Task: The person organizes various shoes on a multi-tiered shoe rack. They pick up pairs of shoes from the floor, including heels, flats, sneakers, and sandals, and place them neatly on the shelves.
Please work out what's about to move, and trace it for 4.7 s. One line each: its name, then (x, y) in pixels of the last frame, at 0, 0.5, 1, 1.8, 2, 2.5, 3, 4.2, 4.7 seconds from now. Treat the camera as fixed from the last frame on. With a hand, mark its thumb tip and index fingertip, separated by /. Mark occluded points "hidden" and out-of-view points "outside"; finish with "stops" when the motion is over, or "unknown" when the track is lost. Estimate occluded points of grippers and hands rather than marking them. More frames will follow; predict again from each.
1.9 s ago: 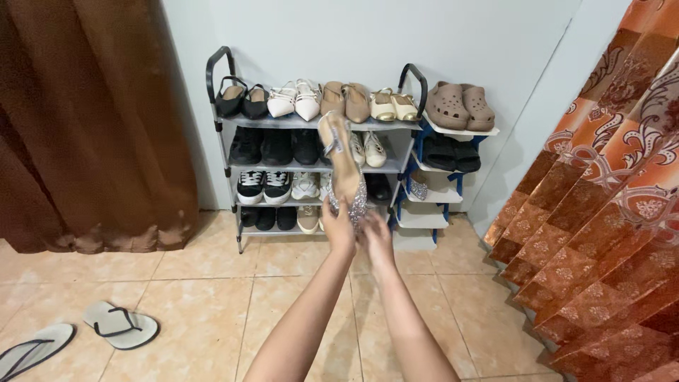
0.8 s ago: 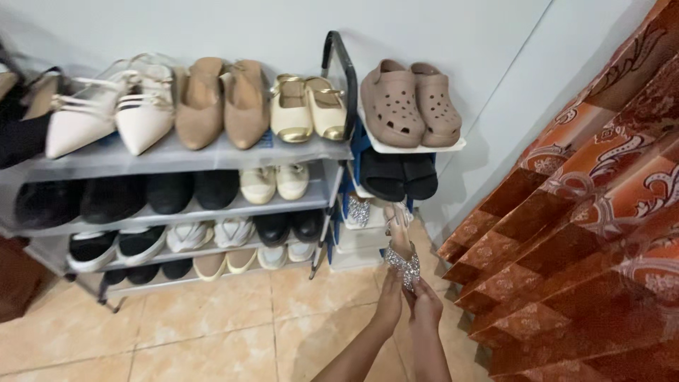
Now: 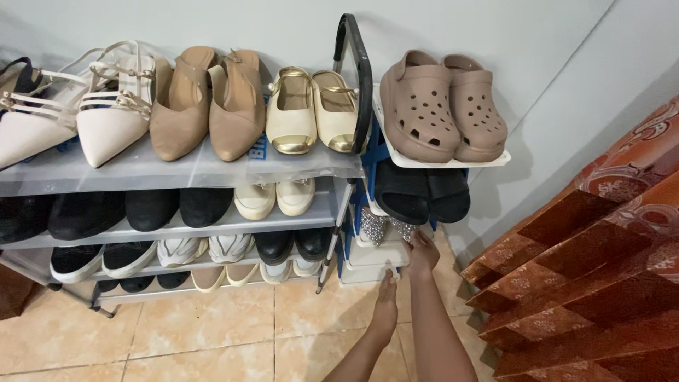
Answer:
left hand: (390, 280)/(390, 271) (375, 286)/(370, 273) (297, 308)/(288, 293) outside outside outside outside outside outside
right hand: (412, 232)/(414, 231) (407, 258)/(422, 252) (306, 309)/(325, 282) outside outside outside outside outside outside

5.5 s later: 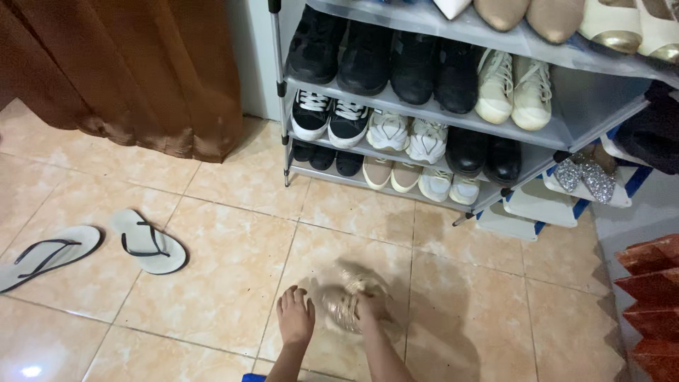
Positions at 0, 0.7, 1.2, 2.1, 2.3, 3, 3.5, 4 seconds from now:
gold pointed mule: (364, 283) (373, 299) (381, 281) (453, 206) (449, 215) (387, 307) (365, 333) (353, 326)
gold pointed mule: (341, 308) (346, 298) (354, 273) (403, 200) (404, 206) (365, 290) (369, 300) (359, 295)
left hand: (310, 302)/(304, 294) (347, 330)/(332, 320) (347, 296)/(347, 292) (379, 255)/(380, 241) (376, 257)/(378, 244) (345, 304)/(346, 301) (344, 287)/(344, 271) (348, 336)/(343, 340)
right hand: (357, 290)/(359, 289) (365, 322)/(357, 327) (374, 301)/(373, 296) (429, 271)/(435, 255) (422, 275)/(427, 260) (370, 335)/(368, 325) (334, 341)/(327, 353) (381, 313)/(394, 291)

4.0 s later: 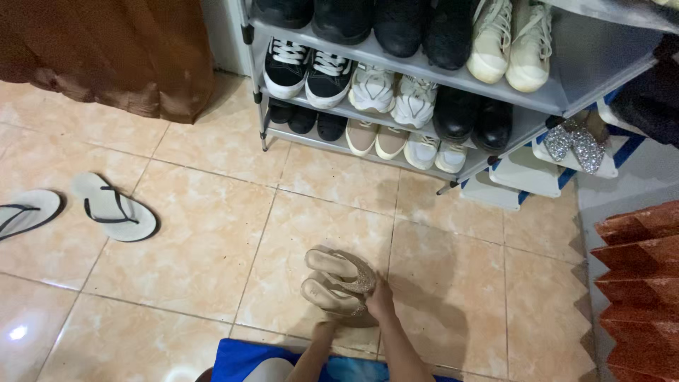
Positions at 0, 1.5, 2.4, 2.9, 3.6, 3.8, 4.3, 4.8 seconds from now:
gold pointed mule: (334, 300) (357, 229) (413, 163) (438, 245) (522, 208) (519, 197) (512, 179) (527, 175)
gold pointed mule: (342, 270) (403, 244) (529, 193) (481, 259) (562, 220) (557, 209) (544, 189) (553, 183)
left hand: (330, 310)/(324, 314) (348, 264)/(342, 252) (377, 217)/(377, 192) (408, 262)/(407, 251) (478, 237)/(478, 231) (479, 222)/(479, 218) (475, 194)/(475, 192) (484, 202)/(475, 192)
right hand: (363, 287)/(377, 266) (379, 276)/(383, 267) (430, 234)/(438, 211) (446, 271)/(444, 259) (516, 255)/(511, 248) (515, 238)/(510, 231) (508, 209)/(510, 206) (504, 210)/(507, 207)

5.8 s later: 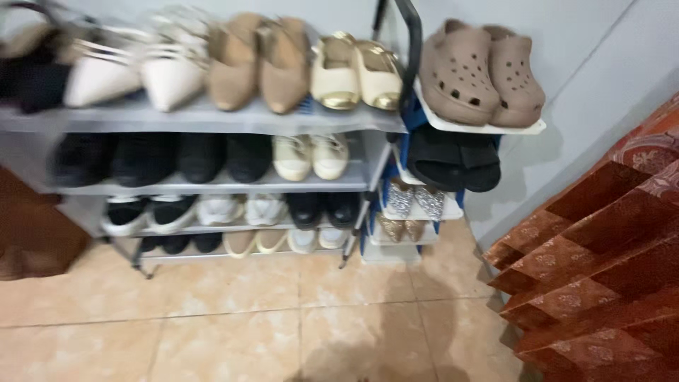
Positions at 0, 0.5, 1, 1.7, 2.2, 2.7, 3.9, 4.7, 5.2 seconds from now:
left hand: (317, 361)/(304, 340) (212, 346)/(188, 317) outside/(106, 380) (156, 357)/(127, 322) (190, 337)/(170, 308) (199, 342)/(172, 320) (176, 300)/(148, 269) (176, 242)/(133, 185) outside
right hand: (377, 314)/(388, 291) (332, 333)/(357, 301) (296, 376)/(322, 327) (296, 340)/(320, 294) (318, 325)/(337, 288) (327, 357)/(347, 317) (363, 305)/(391, 270) (372, 230)/(424, 180) (255, 223)/(287, 167)

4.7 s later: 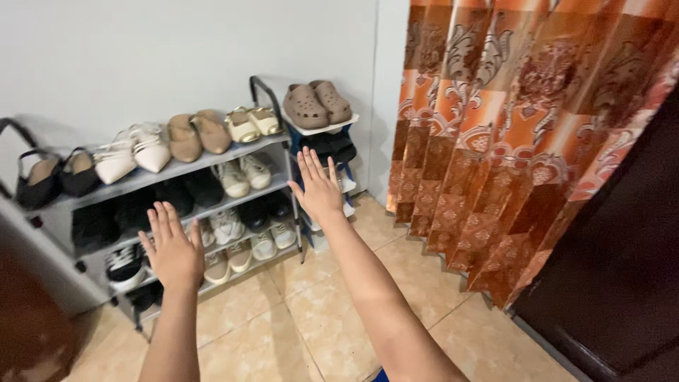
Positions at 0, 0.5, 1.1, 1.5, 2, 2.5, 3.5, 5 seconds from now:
black sneaker with white laces: (124, 266) (124, 266) (124, 266) (124, 266) (124, 266) (124, 266) (148, 275) (202, 317)
left hand: (196, 221)/(164, 202) (82, 261)/(26, 249) (15, 301)/outside (71, 283)/(15, 269) (121, 263)/(77, 248) (143, 285)/(108, 275) (145, 279)/(140, 293) (214, 354)/(215, 361)
right hand: (289, 183)/(301, 151) (233, 199)/(239, 167) (156, 245)/(159, 205) (188, 234)/(190, 196) (231, 217)/(235, 183) (229, 247)/(231, 217) (211, 289)/(211, 268) (217, 336)/(217, 321)

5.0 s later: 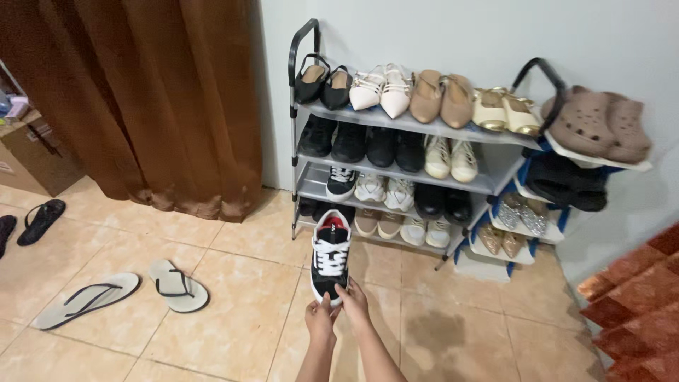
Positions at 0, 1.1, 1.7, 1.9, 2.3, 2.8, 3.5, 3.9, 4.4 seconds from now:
black sneaker with white laces: (331, 255) (316, 317) (320, 323) stops
white and pale grey sneaker: (413, 230) (413, 230) (413, 230) (413, 230) (413, 230) (413, 230) (413, 230) (416, 239) (414, 245)
left hand: (325, 292)/(322, 298) (316, 336)/(295, 331) (318, 344)/(298, 328) (328, 342)/(309, 322) (359, 348)/(344, 323) (369, 342)/(358, 317) (391, 277)/(382, 258) (380, 301)/(369, 281) (372, 312)/(359, 292)
right hand: (336, 281)/(341, 268) (327, 350)/(342, 327) (332, 339)/(351, 312) (346, 340)/(367, 314) unknown

